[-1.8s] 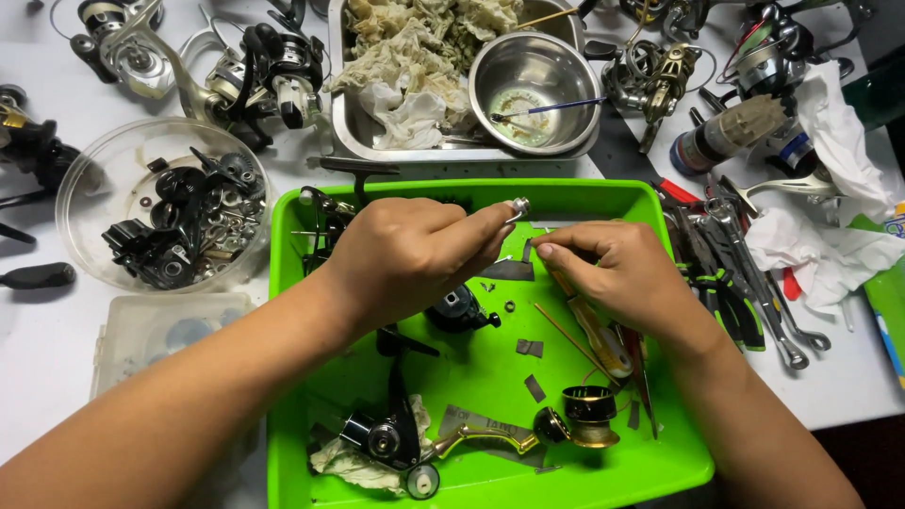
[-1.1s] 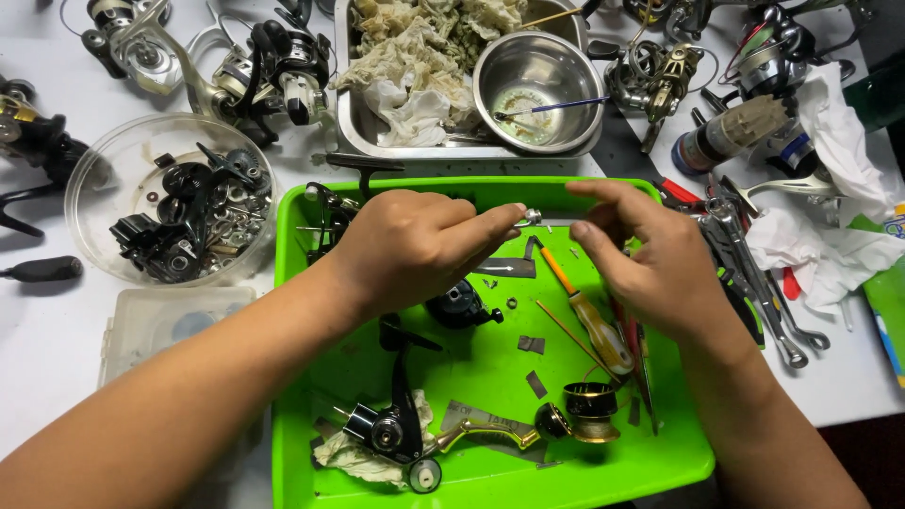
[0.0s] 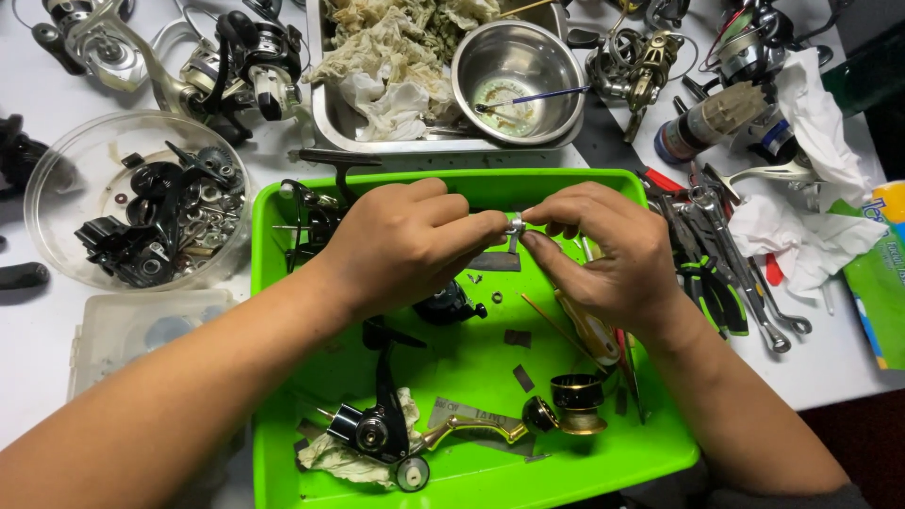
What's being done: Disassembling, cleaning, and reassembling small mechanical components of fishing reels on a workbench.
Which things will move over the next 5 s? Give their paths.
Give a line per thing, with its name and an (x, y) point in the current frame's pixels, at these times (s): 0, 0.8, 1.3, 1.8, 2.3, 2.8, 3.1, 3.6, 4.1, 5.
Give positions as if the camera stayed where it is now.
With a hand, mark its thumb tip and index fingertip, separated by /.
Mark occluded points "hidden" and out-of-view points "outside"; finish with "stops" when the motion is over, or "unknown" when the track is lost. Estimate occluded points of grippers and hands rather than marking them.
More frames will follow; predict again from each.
curved silver bail wire: (508, 229) (511, 232) (512, 232) (512, 234) (513, 236) (513, 231) (510, 220) (493, 243) (492, 225) (478, 238)
small metal line roller: (518, 225) (522, 228) (522, 228) (524, 230) (525, 231) (532, 227) (544, 216) (552, 211) (563, 213) (557, 216)
left hand: (496, 231)/(498, 227) (502, 242)/(499, 229) (504, 245)/(501, 227) (512, 257)/(503, 229) (512, 255)/(498, 233) (508, 254)/(500, 228) (489, 233)/(500, 217) (486, 225)/(511, 219) (467, 207)/(487, 184) (465, 228)/(505, 206)
right hand: (524, 230)/(530, 219) (533, 231)/(531, 224) (528, 234)/(533, 221) (528, 235)/(532, 223) (533, 234)/(538, 227) (535, 231)/(542, 222) (551, 223)/(553, 214) (562, 215)/(556, 200) (573, 221)/(563, 204) (571, 218)/(559, 206)

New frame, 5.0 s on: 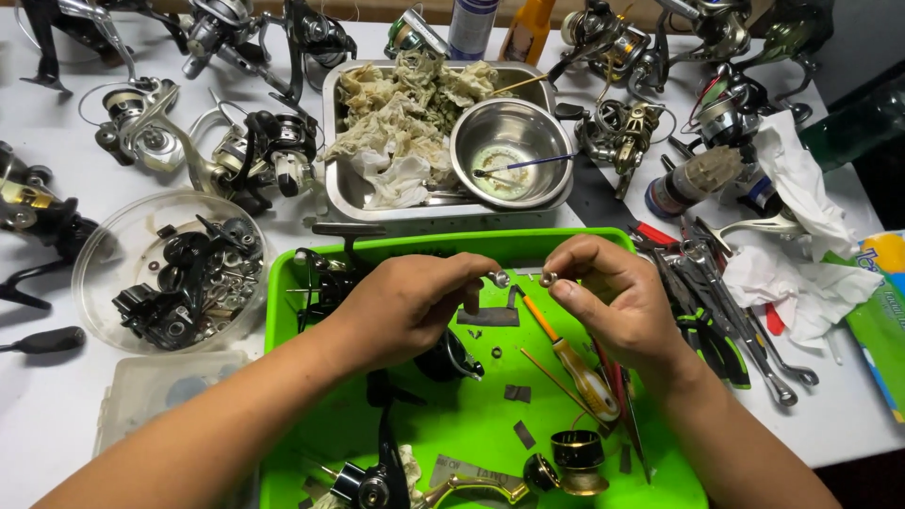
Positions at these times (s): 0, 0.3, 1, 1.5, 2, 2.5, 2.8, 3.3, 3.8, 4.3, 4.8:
curved silver bail wire: (474, 300) (461, 341) (459, 351) (454, 355) (453, 354) (454, 353) (457, 355) (460, 351) (450, 341) (452, 350) (450, 355)
small metal line roller: (547, 279) (565, 281) (540, 288) (524, 291) (521, 292) (521, 290) (522, 285) (520, 286) (510, 273) (515, 286) (513, 291)
left hand: (462, 290)/(497, 271) (473, 308)/(510, 282) (479, 312)/(518, 298) (487, 312)/(520, 307) (485, 310)/(502, 311) (485, 314)/(505, 312) (488, 309)/(513, 305) (481, 301)/(511, 292) (471, 285)/(504, 274) (473, 293)/(500, 286) (476, 298)/(496, 296)
right hand: (559, 281)/(549, 269) (572, 286)/(564, 273) (547, 295)/(541, 281) (541, 299)/(525, 289) (536, 299)/(522, 289) (535, 294)/(520, 285) (540, 292)/(522, 284) (534, 295)/(517, 280) (534, 292)/(520, 254) (527, 298)/(516, 269) (519, 299)/(510, 283)

